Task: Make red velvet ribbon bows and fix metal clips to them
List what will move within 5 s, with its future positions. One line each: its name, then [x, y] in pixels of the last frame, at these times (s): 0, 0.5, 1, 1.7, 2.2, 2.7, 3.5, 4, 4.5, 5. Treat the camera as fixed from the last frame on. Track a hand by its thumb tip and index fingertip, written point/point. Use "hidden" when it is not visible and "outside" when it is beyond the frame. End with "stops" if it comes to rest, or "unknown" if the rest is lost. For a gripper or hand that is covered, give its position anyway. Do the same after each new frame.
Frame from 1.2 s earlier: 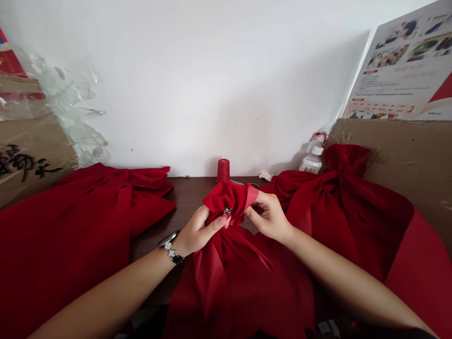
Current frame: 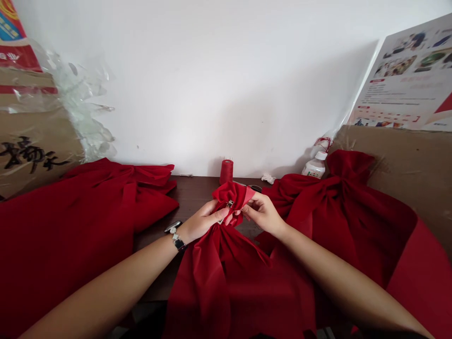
red velvet bow with metal clip: [226, 231] [226, 229] [220, 223] [219, 225] [226, 225] [223, 229] [212, 231] [215, 231] [214, 238] [217, 241]
sewing needle with red thread: hidden hidden [237, 195] hidden hidden [251, 209] [218, 213] [218, 208] stops
left hand: [230, 207]/[230, 218] [231, 204]/[231, 212] [225, 198]/[223, 205] [230, 205]/[228, 211] [229, 205]/[230, 210] [223, 205]/[230, 216] [207, 201]/[221, 202] [209, 204]/[220, 207] [212, 205]/[220, 211] [216, 209]/[220, 213]
right hand: [238, 208]/[239, 210] [235, 206]/[238, 207] [240, 199]/[236, 198] [278, 162]/[274, 172] unknown

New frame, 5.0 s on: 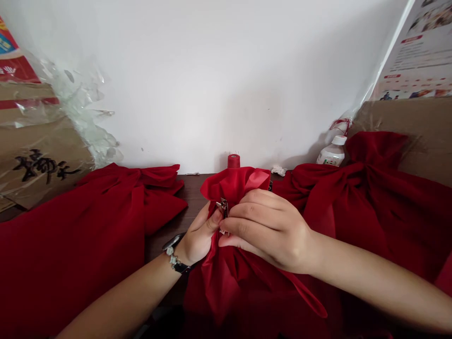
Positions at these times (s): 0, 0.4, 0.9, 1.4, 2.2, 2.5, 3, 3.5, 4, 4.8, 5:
red velvet bow with metal clip: [227, 249] [227, 255] [227, 257] [228, 249] [226, 238] [223, 238] [225, 242] [223, 239] [224, 240] [227, 238] [227, 237]
left hand: [224, 212]/[228, 215] [222, 211]/[234, 214] [234, 220]/[221, 227] [222, 216]/[228, 216] [220, 208]/[233, 225] [218, 237]/[228, 230] [234, 234]/[230, 227] [223, 232]/[230, 230] [225, 228]/[231, 228] [224, 218]/[233, 226] [225, 218]/[233, 226]
right hand: [222, 244]/[225, 233] [223, 238]/[230, 242] [221, 246]/[230, 243] [223, 241]/[228, 231] [238, 193]/[234, 197] [231, 206]/[231, 205] [231, 203]/[235, 201] [235, 202]/[233, 214] [238, 196]/[241, 205] [229, 215]/[231, 212] [231, 210]/[231, 206]

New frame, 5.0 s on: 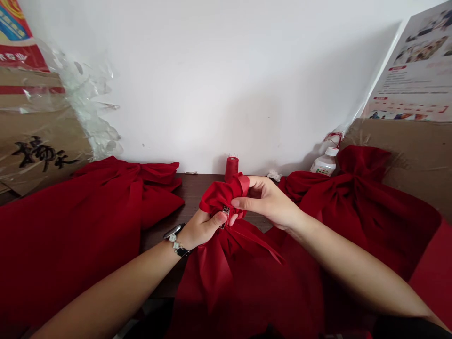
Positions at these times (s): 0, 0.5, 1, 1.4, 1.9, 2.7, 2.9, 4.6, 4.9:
left hand: [224, 213]/[229, 224] [234, 237]/[231, 223] [235, 228]/[232, 228] [232, 225]/[231, 234] [235, 231]/[230, 231] [228, 218]/[228, 226] [218, 197]/[233, 219] [218, 197]/[226, 215] [223, 207]/[226, 216]
right hand: [231, 206]/[230, 203] [236, 194]/[237, 195] [241, 204]/[240, 207] [236, 207]/[246, 210] [238, 204]/[242, 206] [237, 201]/[236, 201] [239, 194]/[239, 192] outside [359, 114]/[363, 105]

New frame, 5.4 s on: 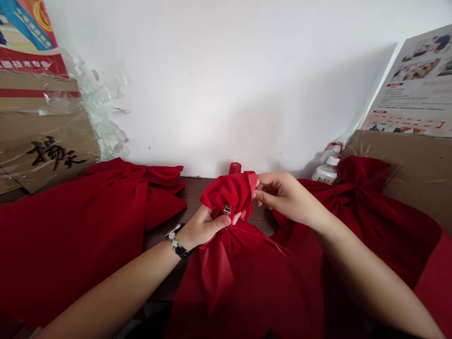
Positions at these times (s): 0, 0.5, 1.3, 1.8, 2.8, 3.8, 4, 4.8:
left hand: [231, 217]/[232, 220] [231, 219]/[231, 221] [229, 213]/[232, 220] [227, 213]/[233, 220] [221, 210]/[236, 229] [227, 209]/[238, 216] [218, 203]/[234, 216] [222, 209]/[239, 219]
right hand: [247, 196]/[249, 202] [249, 207]/[239, 211] [242, 204]/[244, 205] [242, 204]/[242, 205] [242, 208]/[244, 208] [245, 199]/[247, 204] [249, 198]/[251, 202] [243, 205]/[246, 209]

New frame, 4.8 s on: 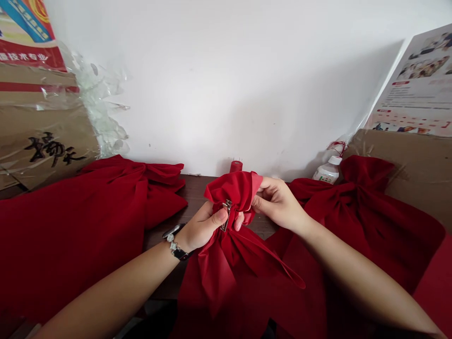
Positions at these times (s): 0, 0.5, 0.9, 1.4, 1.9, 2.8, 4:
left hand: [225, 208]/[242, 218] [225, 204]/[238, 219] [226, 204]/[237, 224] [227, 203]/[236, 226] [225, 201]/[237, 219] [230, 206]/[236, 191] [232, 206]/[229, 184]
right hand: [247, 204]/[249, 208] [244, 201]/[249, 205] [242, 203]/[246, 206] [241, 204]/[246, 207] [243, 201]/[241, 206] stops

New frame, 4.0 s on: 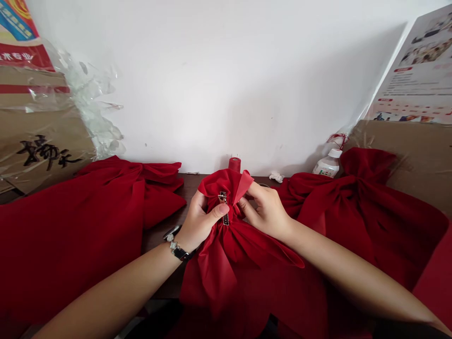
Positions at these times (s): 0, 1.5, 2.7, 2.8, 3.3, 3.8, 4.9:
left hand: [228, 204]/[225, 182] [227, 201]/[230, 189] [232, 209]/[229, 201] [232, 208]/[228, 200] [235, 215]/[229, 209] [233, 200]/[231, 192] [226, 204]/[227, 195]
right hand: [238, 198]/[236, 202] [241, 192]/[245, 204] [250, 200]/[250, 209] [249, 201]/[247, 210] [251, 199]/[257, 212] [246, 194]/[239, 197] [242, 198]/[244, 202]

